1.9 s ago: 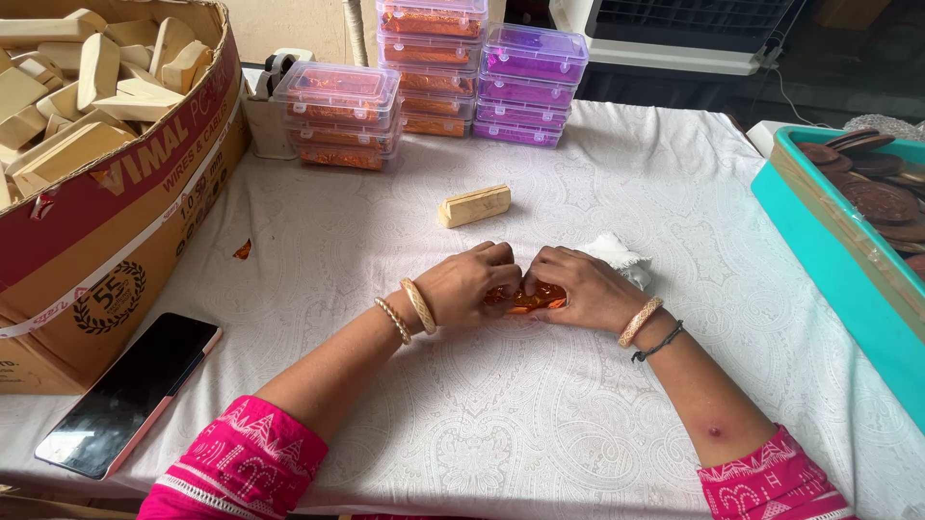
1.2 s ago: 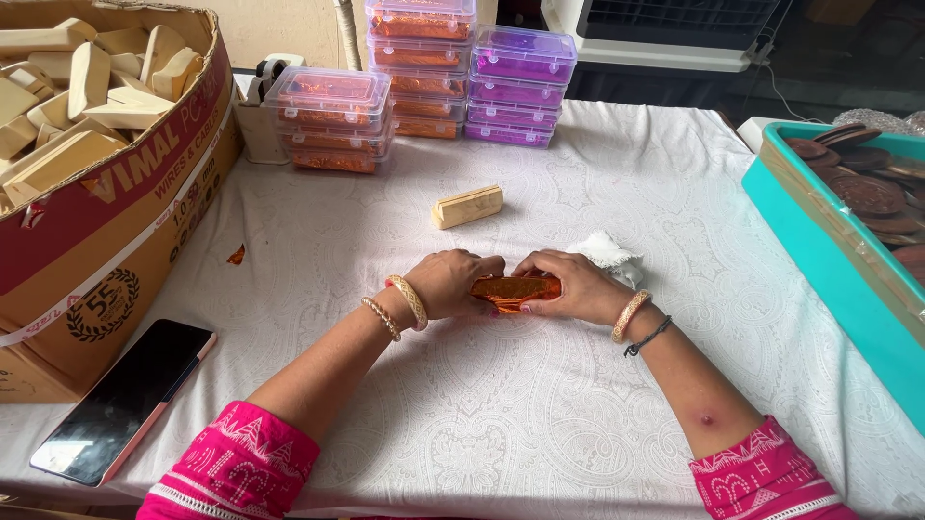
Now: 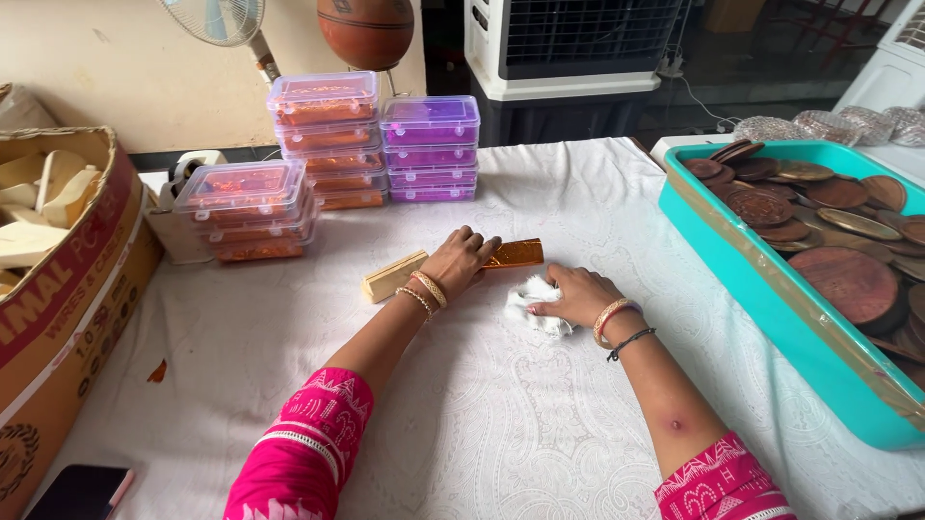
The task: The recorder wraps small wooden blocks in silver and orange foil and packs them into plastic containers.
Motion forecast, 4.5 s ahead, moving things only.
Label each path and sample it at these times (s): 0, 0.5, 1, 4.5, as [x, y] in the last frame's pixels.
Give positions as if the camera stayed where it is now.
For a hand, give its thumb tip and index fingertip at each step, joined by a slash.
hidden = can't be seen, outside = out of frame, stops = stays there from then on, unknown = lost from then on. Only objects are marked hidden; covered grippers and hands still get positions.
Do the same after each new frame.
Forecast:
orange foil-wrapped block: [509, 254] [508, 257] [508, 263] [483, 271]
crumpled white cloth: [538, 306] [541, 305] [539, 304] [534, 336]
left hand: [482, 271]/[496, 237] [470, 263]/[501, 236] [487, 278]/[496, 240] outside

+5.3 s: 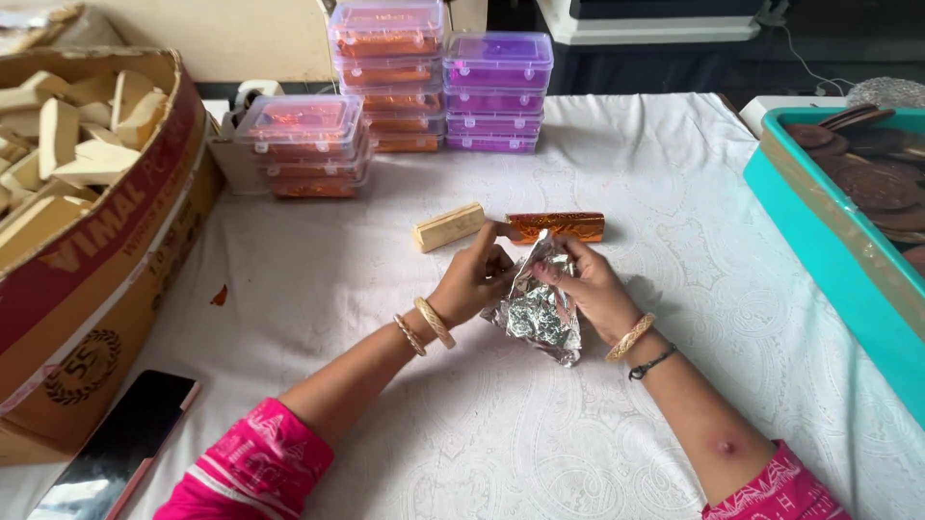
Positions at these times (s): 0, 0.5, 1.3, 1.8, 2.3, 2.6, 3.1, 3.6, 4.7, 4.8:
pale wooden block bundle: [448, 227] [448, 227] [448, 227] [448, 228] [444, 225] [493, 248] [486, 298] [473, 309] [468, 319] [469, 320]
silver and orange foil sheet: [538, 306] [516, 331] [501, 336] [489, 351] stops
left hand: [516, 274]/[516, 237] [476, 312]/[483, 308] [542, 384]/[535, 310] [468, 252]/[450, 238] [449, 240]/[432, 218] [498, 269]/[482, 250] [473, 305]/[477, 280] [475, 332]/[471, 287] [465, 277]/[462, 271] [465, 282]/[463, 276]
right hand: [541, 270]/[535, 250] [548, 266]/[546, 257] [532, 278]/[535, 272] [503, 336]/[491, 313] [503, 336]/[492, 312] [497, 333]/[492, 305] [516, 308]/[533, 286] [503, 331]/[506, 283] [505, 342]/[508, 296] [504, 342]/[507, 291]

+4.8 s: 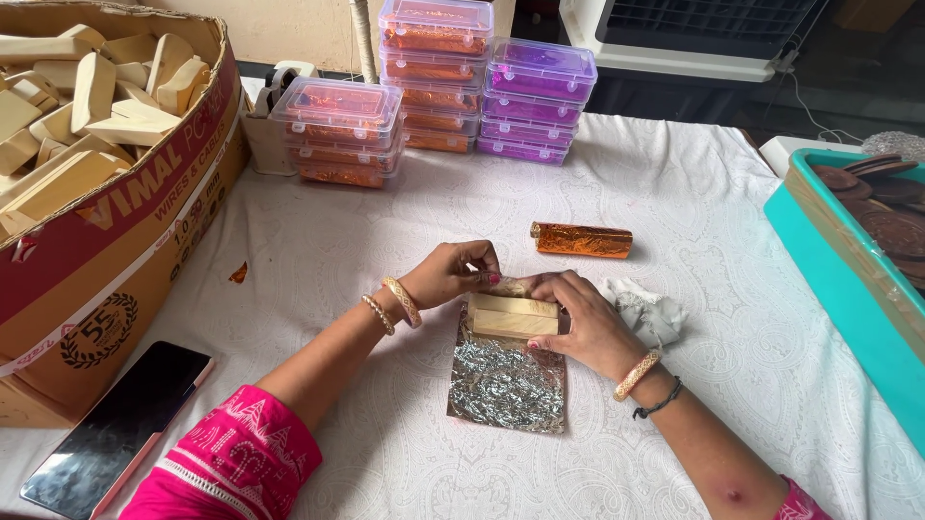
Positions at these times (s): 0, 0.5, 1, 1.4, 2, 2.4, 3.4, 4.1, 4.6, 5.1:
silver and orange foil sheet: [509, 357] [506, 364] [511, 362] [511, 362] [516, 353] [513, 347] [515, 346] [517, 345] [520, 331] [522, 340]
left hand: [495, 284]/[494, 278] [486, 310]/[496, 301] [473, 315]/[472, 306] [482, 339]/[498, 312] [487, 331]/[484, 318] [481, 322]/[493, 316] [495, 317]/[496, 285] [493, 327]/[497, 296] [491, 341]/[506, 301] [483, 331]/[516, 307]
right hand: [530, 346]/[538, 296] [526, 354]/[524, 275] [524, 346]/[539, 305] [523, 347]/[540, 313] [544, 313]/[563, 308] [518, 322]/[513, 283] [525, 328]/[519, 290] [538, 327]/[522, 297] [539, 344]/[527, 307] [540, 348]/[529, 312]

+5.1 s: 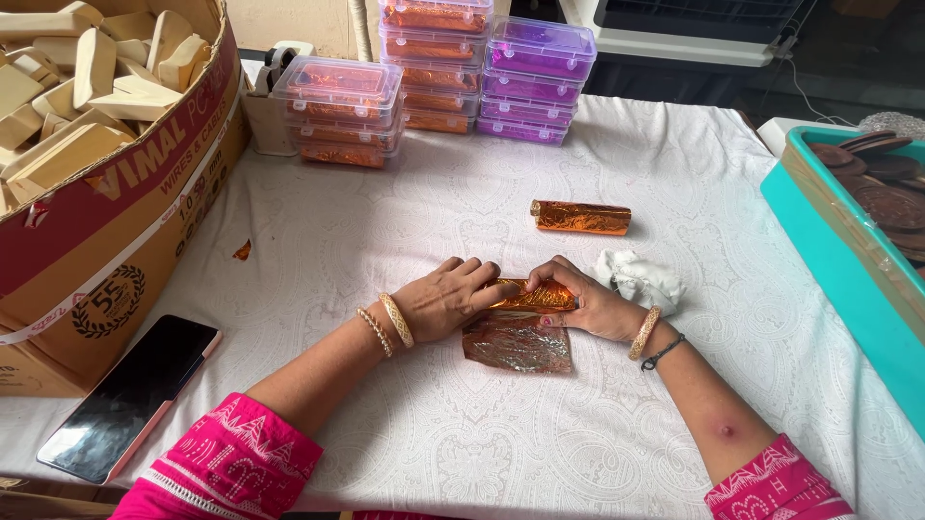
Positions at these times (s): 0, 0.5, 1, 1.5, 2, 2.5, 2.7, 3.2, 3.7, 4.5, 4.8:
left hand: [483, 311]/[515, 287] [483, 320]/[521, 298] [473, 330]/[521, 315] [476, 347]/[510, 329] [498, 347]/[521, 320] [493, 324]/[519, 299] [491, 327]/[515, 309] [483, 344]/[520, 309] [510, 380]/[512, 361] [514, 328]/[508, 314] [511, 322]/[506, 308]
right hand: [538, 327]/[527, 292] [543, 333]/[526, 300] [559, 334]/[529, 312] [566, 341]/[532, 328] [547, 347]/[535, 324] [543, 335]/[532, 298] [544, 337]/[534, 293] [541, 348]/[534, 304] [541, 349]/[535, 308] [548, 328]/[536, 307] [535, 333]/[538, 312]

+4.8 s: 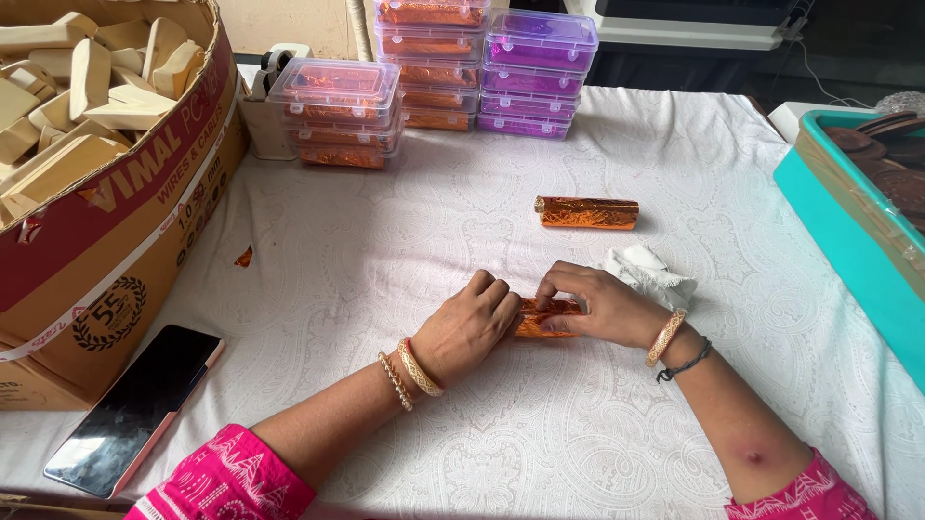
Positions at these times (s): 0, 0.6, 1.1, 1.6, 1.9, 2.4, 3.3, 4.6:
silver and orange foil sheet: [538, 319] [523, 319] [522, 318] [526, 318] [501, 218] [492, 201] [498, 214] [492, 205]
left hand: [515, 322]/[509, 308] [505, 317]/[495, 298] [503, 346]/[502, 303] [506, 334]/[505, 298] [484, 240]/[477, 208] [472, 216]/[474, 187] [477, 238]/[490, 204] [674, 306]/[690, 291]
right hand: [540, 333]/[542, 311] [536, 319]/[539, 309] [537, 347]/[522, 307] [545, 344]/[535, 301] [583, 255]/[589, 238] [589, 258]/[597, 246] [595, 258]/[602, 243] [585, 272]/[590, 251]

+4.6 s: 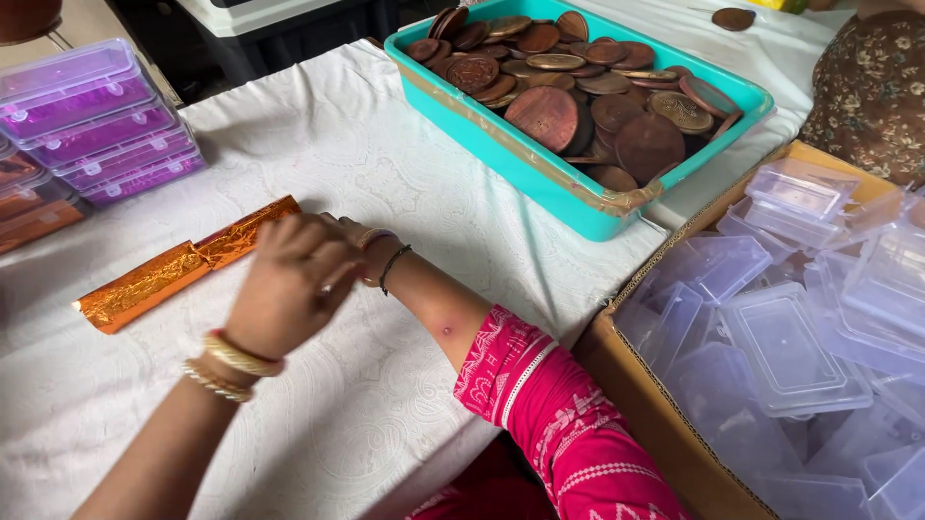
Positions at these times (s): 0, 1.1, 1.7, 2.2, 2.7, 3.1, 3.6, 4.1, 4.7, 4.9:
crumpled white cloth: [293, 283] [293, 283] [293, 283] [293, 283] [293, 283] [328, 271] [182, 316] [205, 292] [187, 282] [200, 244]
empty clear plastic container: hidden hidden hidden hidden [154, 267] [235, 331] [275, 323] [276, 327] [237, 330] [230, 315]
left hand: [350, 275]/[352, 255] [217, 341]/[207, 334] [207, 332]/[201, 325] [216, 322]/[220, 316] [58, 350]/[88, 298] [133, 339]/[154, 322] [174, 325]/[184, 309] [174, 320]/[210, 320] [129, 322]/[160, 316] [103, 327]/[139, 317]

